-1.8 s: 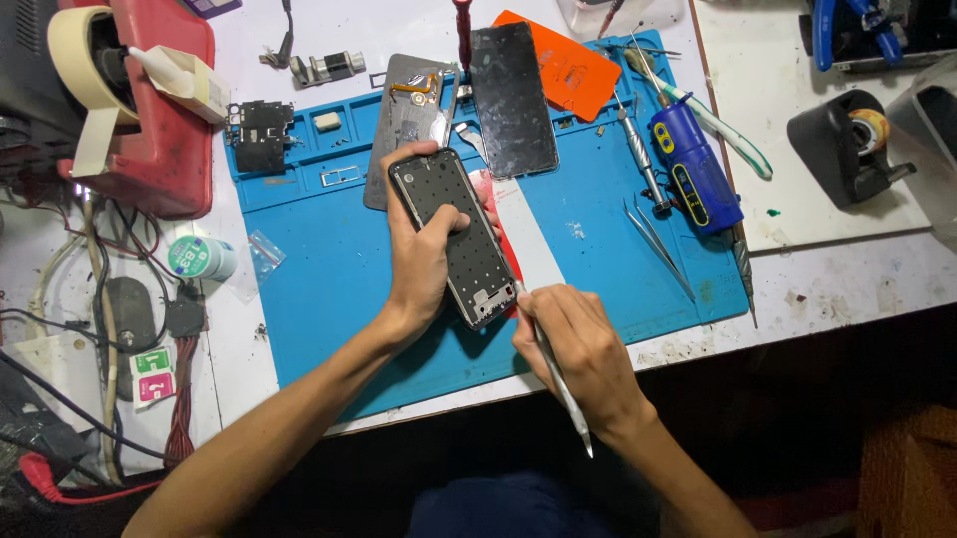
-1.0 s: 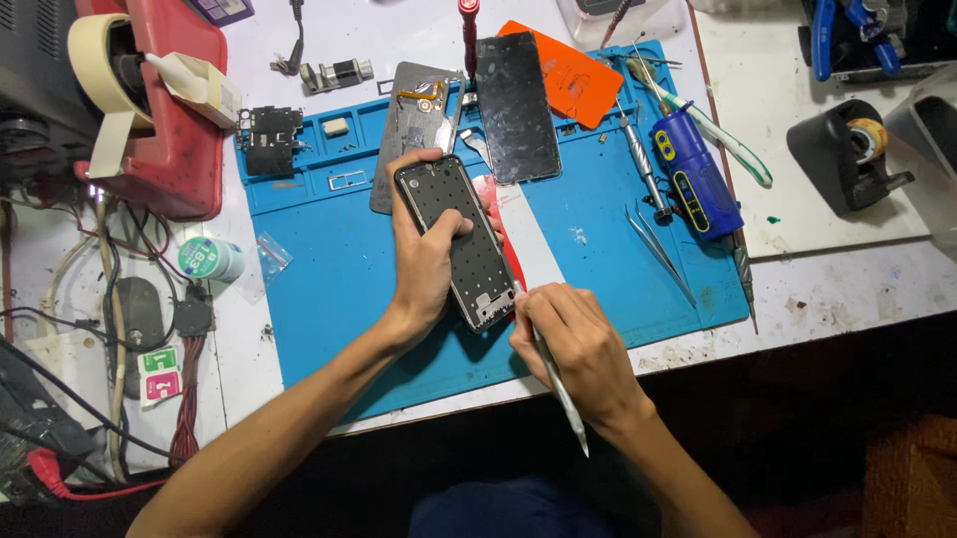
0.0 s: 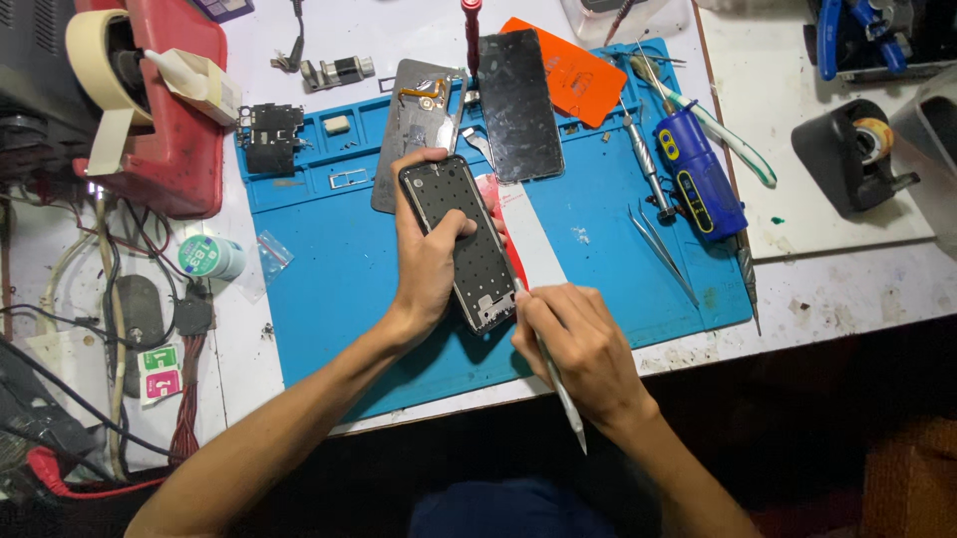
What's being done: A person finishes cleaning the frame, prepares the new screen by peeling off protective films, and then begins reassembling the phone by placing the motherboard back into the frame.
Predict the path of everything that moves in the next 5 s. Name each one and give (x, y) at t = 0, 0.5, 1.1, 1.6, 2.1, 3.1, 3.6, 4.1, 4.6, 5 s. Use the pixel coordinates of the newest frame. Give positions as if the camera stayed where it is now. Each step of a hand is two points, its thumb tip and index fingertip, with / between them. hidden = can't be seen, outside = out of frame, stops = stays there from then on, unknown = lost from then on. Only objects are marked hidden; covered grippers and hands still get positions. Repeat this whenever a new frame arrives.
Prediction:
silver precision knife: (552, 369) (556, 360) (580, 397) (576, 400) (569, 397) (564, 400) (564, 384) (567, 379) (571, 372) (572, 371)
right hand: (517, 308)/(525, 325) (521, 300)/(526, 313) (542, 341)/(544, 330) (541, 346)/(545, 339) (538, 347)/(541, 334) (536, 329)/(537, 345) (533, 322)/(531, 334) (534, 318)/(543, 341) (533, 313)/(539, 333) (536, 302)/(539, 323)

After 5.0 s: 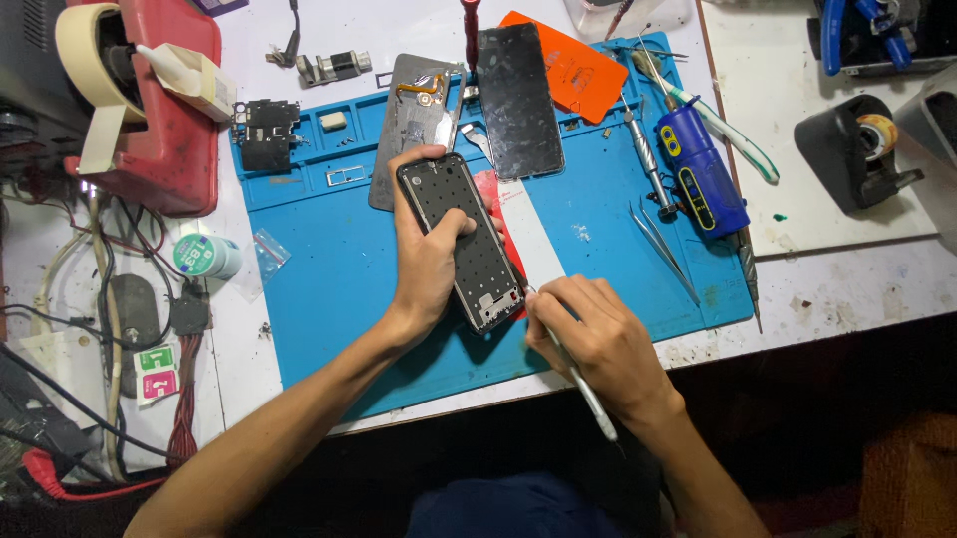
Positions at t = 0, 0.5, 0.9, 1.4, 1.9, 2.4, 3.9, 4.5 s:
silver precision knife: (573, 371) (563, 343) (568, 354) (553, 314) (527, 267) (534, 238) (544, 242) (540, 245)
left hand: (456, 218)/(433, 153) (456, 222)/(433, 156) (455, 220)/(431, 156) (455, 221)/(433, 155) (458, 225)/(433, 153) (466, 214)/(456, 175) (481, 198)/(456, 172) (485, 200)/(457, 172)
right hand: (536, 301)/(539, 323) (525, 285)/(533, 305) (524, 290)/(535, 316) (509, 261)/(523, 286) (492, 217)/(497, 231) (484, 203)/(500, 211) (493, 207)/(501, 196) (498, 198)/(501, 202)

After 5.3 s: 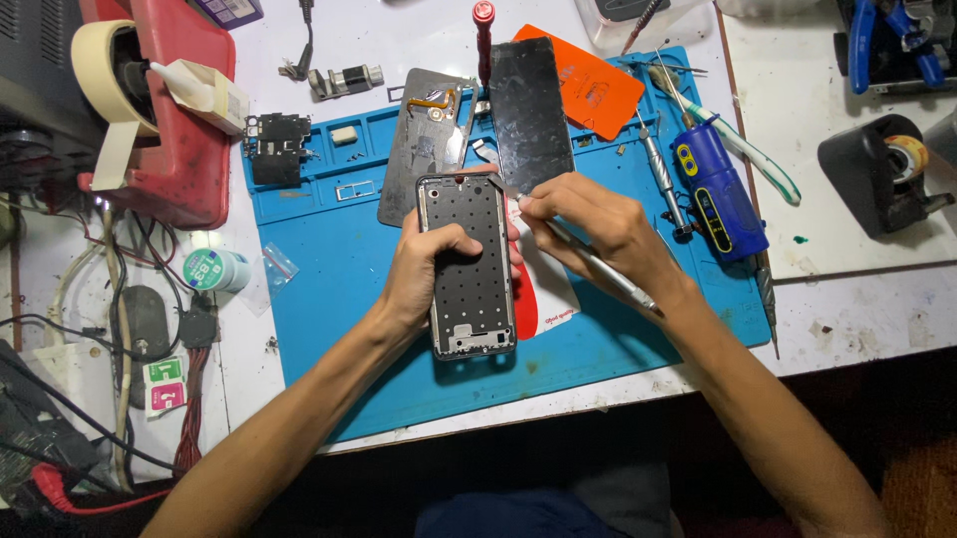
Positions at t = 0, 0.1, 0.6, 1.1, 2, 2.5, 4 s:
black phone frame: (467, 266) (468, 267) (483, 280) (490, 285) (478, 272) stops
silver precision knife: (580, 250) (580, 244) (599, 227) (562, 244) (570, 269) (560, 279) (560, 277)
left hand: (514, 236)/(492, 194) (515, 232)/(496, 191) (504, 269)/(516, 178) (505, 273)/(515, 193) (497, 240)/(492, 208) (496, 215)/(479, 202) (492, 230)/(484, 217)
right hand: (527, 218)/(530, 225) (529, 217)/(527, 223) (527, 197)/(531, 177) (534, 191)/(544, 195) (535, 230)/(538, 225) (523, 232)/(527, 232) (525, 235)/(532, 240)

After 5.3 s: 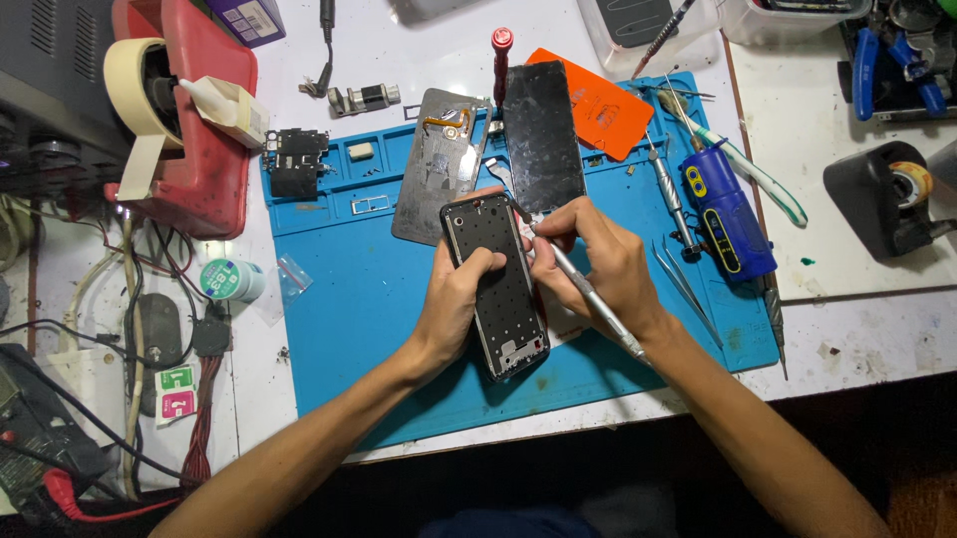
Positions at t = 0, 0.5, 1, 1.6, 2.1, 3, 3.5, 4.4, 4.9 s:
black phone frame: (495, 285) (489, 288) (492, 289) (497, 290) (501, 289) (501, 296) (502, 305) stops
silver precision knife: (579, 282) (581, 289) (613, 257) (614, 266) (603, 280) (617, 280) stops
blue electric glue remover tool: (727, 211) (727, 211) (727, 211) (727, 211) (727, 211) (731, 214) (737, 231) (715, 280) (705, 279)
left hand: (504, 249)/(501, 232) (522, 248)/(512, 232) (535, 249)/(524, 223) (532, 254)/(524, 226) (518, 252)/(511, 219) (495, 227)/(535, 206) (491, 217)/(567, 229) (510, 224)/(563, 236) (520, 226)/(564, 233)
right hand: (535, 241)/(544, 232) (535, 249)/(543, 243) (565, 212)/(565, 207) (563, 213)/(561, 191) (548, 233)/(555, 222) (710, 213)/(764, 163) (706, 257)/(753, 192) (678, 320)/(690, 258) (672, 321)/(686, 256)

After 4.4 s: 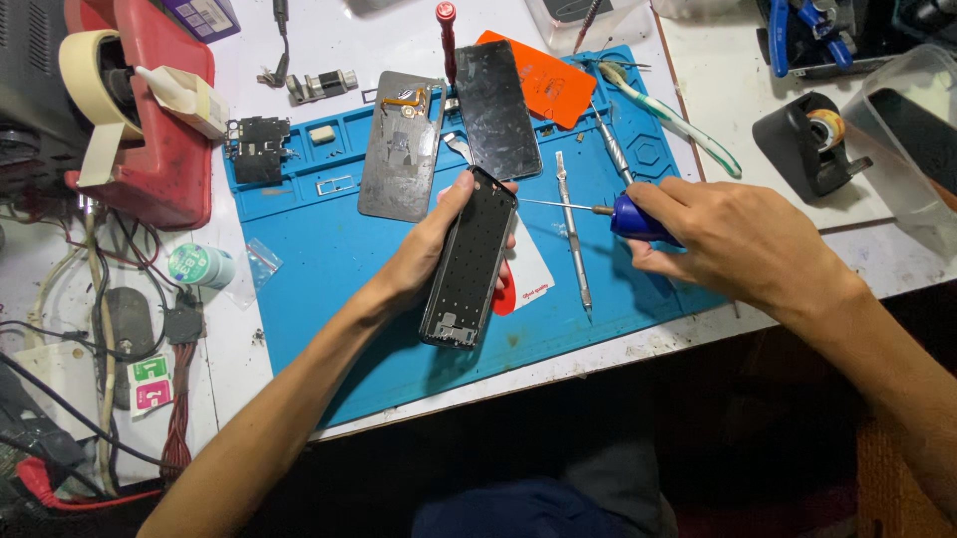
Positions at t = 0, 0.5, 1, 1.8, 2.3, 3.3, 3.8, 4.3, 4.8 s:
blue electric glue remover tool: (658, 220) (650, 221) (650, 227) (658, 229) (664, 233) (647, 259) stops
left hand: (467, 178)/(519, 194) (475, 179)/(520, 191) (479, 184)/(521, 194) (461, 175)/(526, 191) (456, 173)/(526, 183) (456, 170)/(522, 177) (457, 175)/(520, 175) stops
right hand: (630, 262)/(636, 204) (626, 266)/(632, 203) (621, 265)/(633, 210) (629, 270)/(636, 201) (636, 272)/(645, 208) (619, 291)/(627, 241) (619, 300)/(627, 247) stops

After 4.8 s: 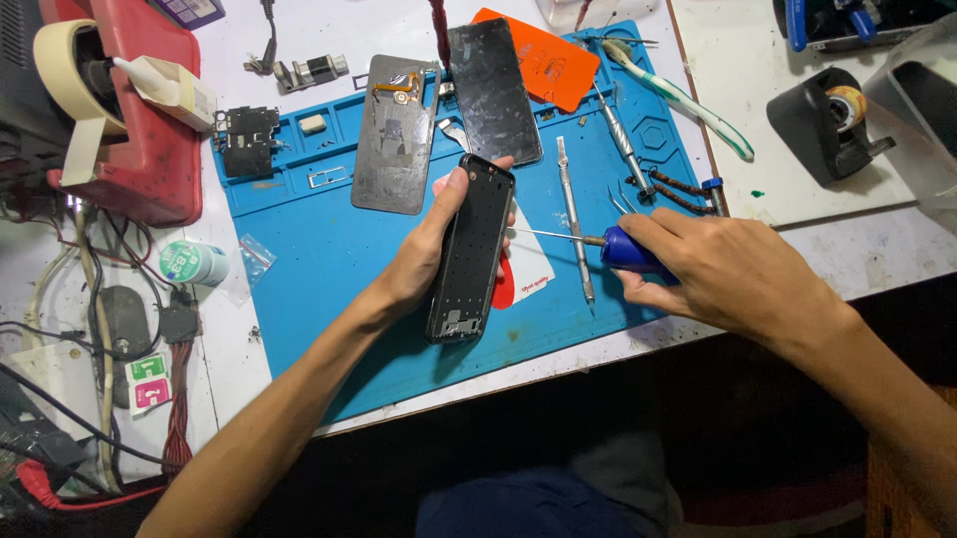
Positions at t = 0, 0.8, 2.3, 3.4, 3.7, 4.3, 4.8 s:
black phone frame: (471, 250) (470, 250) (453, 235) (500, 204) (491, 202) (491, 226) (490, 228)
blue electric glue remover tool: (648, 254) (648, 256) (670, 139) stops
left hand: (459, 174)/(512, 160) (460, 173)/(512, 160) (408, 150)/(488, 130) (459, 133)/(502, 96) (434, 127)/(495, 94) (431, 138)/(517, 118) (423, 132)/(521, 139)
right hand: (619, 293)/(627, 236) (616, 294)/(623, 236) (651, 136)/(681, 92) (697, 133)/(703, 120) (648, 149)/(669, 177) (636, 163)/(627, 151) (479, 110)/(465, 93)

